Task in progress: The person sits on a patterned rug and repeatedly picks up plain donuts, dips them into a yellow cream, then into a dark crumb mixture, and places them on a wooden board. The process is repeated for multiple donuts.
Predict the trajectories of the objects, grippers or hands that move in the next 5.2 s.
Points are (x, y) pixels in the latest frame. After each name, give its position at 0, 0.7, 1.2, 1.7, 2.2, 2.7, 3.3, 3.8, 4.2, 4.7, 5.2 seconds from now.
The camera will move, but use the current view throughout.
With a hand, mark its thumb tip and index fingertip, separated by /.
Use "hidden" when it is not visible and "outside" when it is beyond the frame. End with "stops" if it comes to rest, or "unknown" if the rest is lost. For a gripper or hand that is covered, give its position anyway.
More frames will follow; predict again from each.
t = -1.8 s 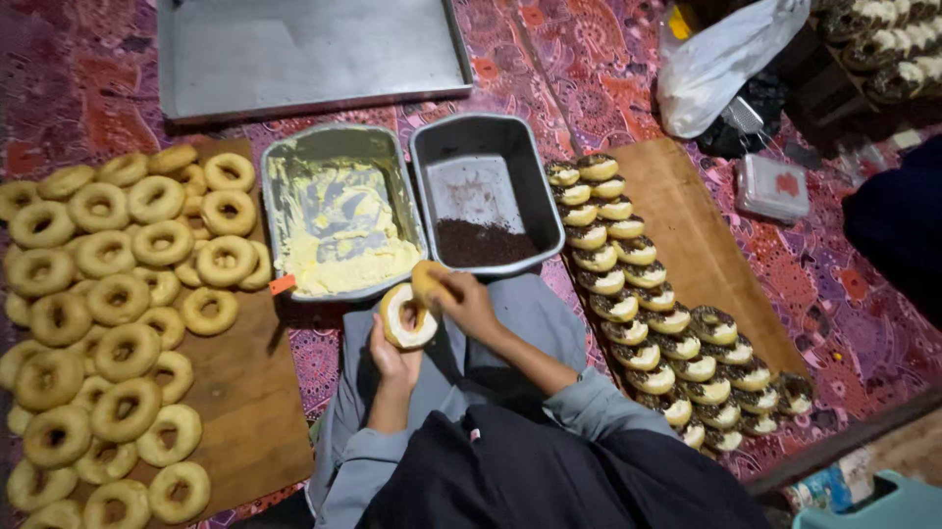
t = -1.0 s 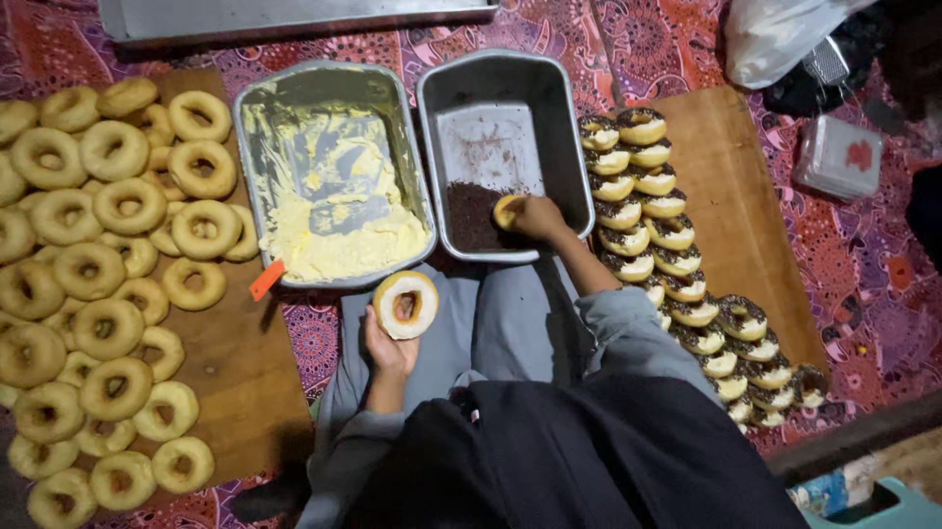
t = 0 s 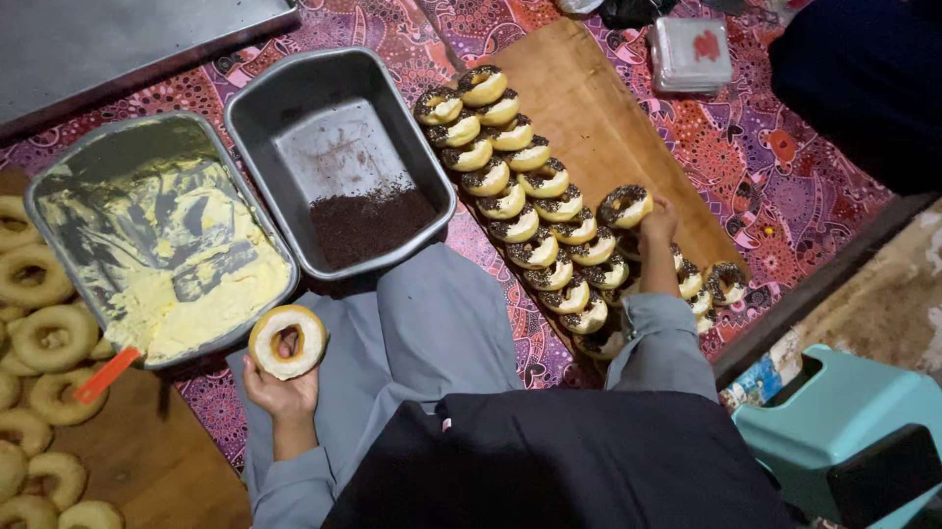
ring donut: (287, 341) (350, 329) (371, 208) (373, 224) (560, 202) (607, 195) stops
ring donut: (97, 345) (97, 345) (97, 345) (97, 345) (97, 345) (97, 345) (97, 345) (97, 345) (97, 345) (103, 336) (123, 327)
left hand: (242, 357)/(273, 327) (314, 315)/(337, 304) (298, 299)/(327, 294) (295, 298)/(327, 292) (284, 305)/(319, 292) (294, 306)/(326, 291) (232, 372)/(258, 360) (33, 335)/(34, 355) (120, 302)/(103, 322) (113, 334)/(116, 337) (129, 322)/(131, 323)
right hand: (648, 205)/(654, 187) (409, 304)/(389, 282) (374, 210)/(365, 205) (376, 219)/(368, 211) (585, 208)/(583, 194) (627, 199)/(634, 183) (508, 258)/(504, 241) (410, 278)/(407, 269) (412, 278)/(407, 272) (416, 287)/(410, 281) (421, 285)/(416, 279)

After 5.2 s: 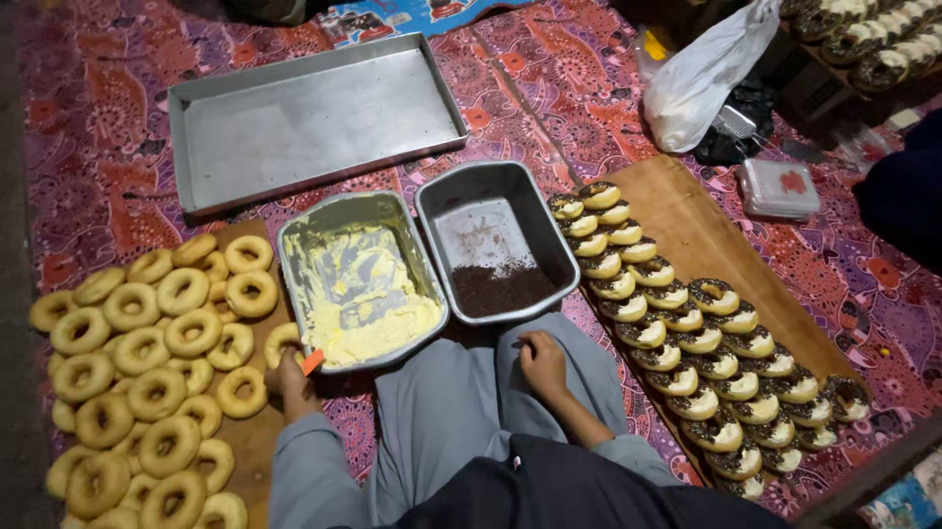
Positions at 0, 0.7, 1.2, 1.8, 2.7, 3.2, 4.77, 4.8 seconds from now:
ring donut: hidden (436, 368) (359, 316) (349, 330) (427, 368) (442, 344) (518, 271) (534, 271)
ring donut: (286, 345) (368, 430) (323, 408) (340, 383) (404, 378) (404, 368) (420, 372) (420, 371)
left hand: (290, 342)/(288, 345) (364, 435)/(369, 419) (290, 424)/(317, 394) (309, 393)/(326, 372) (386, 376)/(397, 357) (372, 378)/(396, 350) (388, 373)/(408, 362) (388, 373)/(407, 362)
right hand: (527, 345)/(524, 339) (427, 384)/(427, 362) (351, 329)/(340, 318) (344, 348)/(334, 336) (437, 380)/(432, 369) (448, 389)/(434, 355) (539, 267)/(524, 260) (556, 269)/(542, 260)

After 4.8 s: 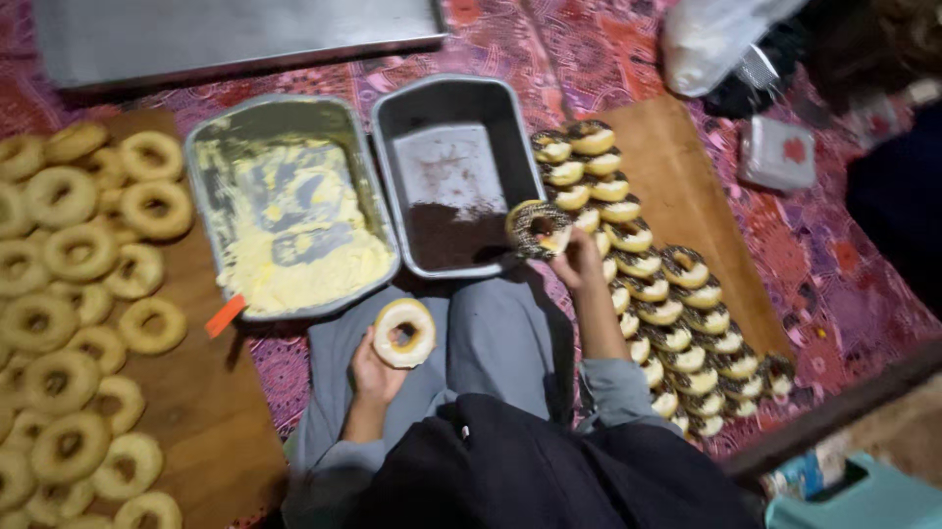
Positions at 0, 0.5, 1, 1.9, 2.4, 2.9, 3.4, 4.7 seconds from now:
ring donut: (539, 229) (687, 233) (679, 249) stops
ring donut: (403, 332) (407, 331) (433, 331) (440, 231) (658, 227) (668, 219) stops
ring donut: (150, 516) (150, 516) (150, 516) (150, 516) (150, 516) (150, 516) (150, 516) (339, 365)
ring donut: (69, 445) (69, 445) (69, 445) (69, 445) (69, 445) (69, 445) (69, 445) (381, 329)
left hand: (365, 329)/(388, 318) (368, 327)/(392, 322) (402, 317)/(429, 311) (360, 312)/(383, 299) (357, 307)/(385, 294) (293, 370)/(317, 349) (150, 485)/(147, 499) (330, 369)/(309, 360)
right hand: (565, 233)/(551, 220) (703, 237)/(718, 224) (632, 237)/(625, 232) (452, 236)/(441, 228) (686, 235)/(681, 222) (689, 220)/(695, 210) (634, 242)/(646, 220) (354, 335)/(347, 319)

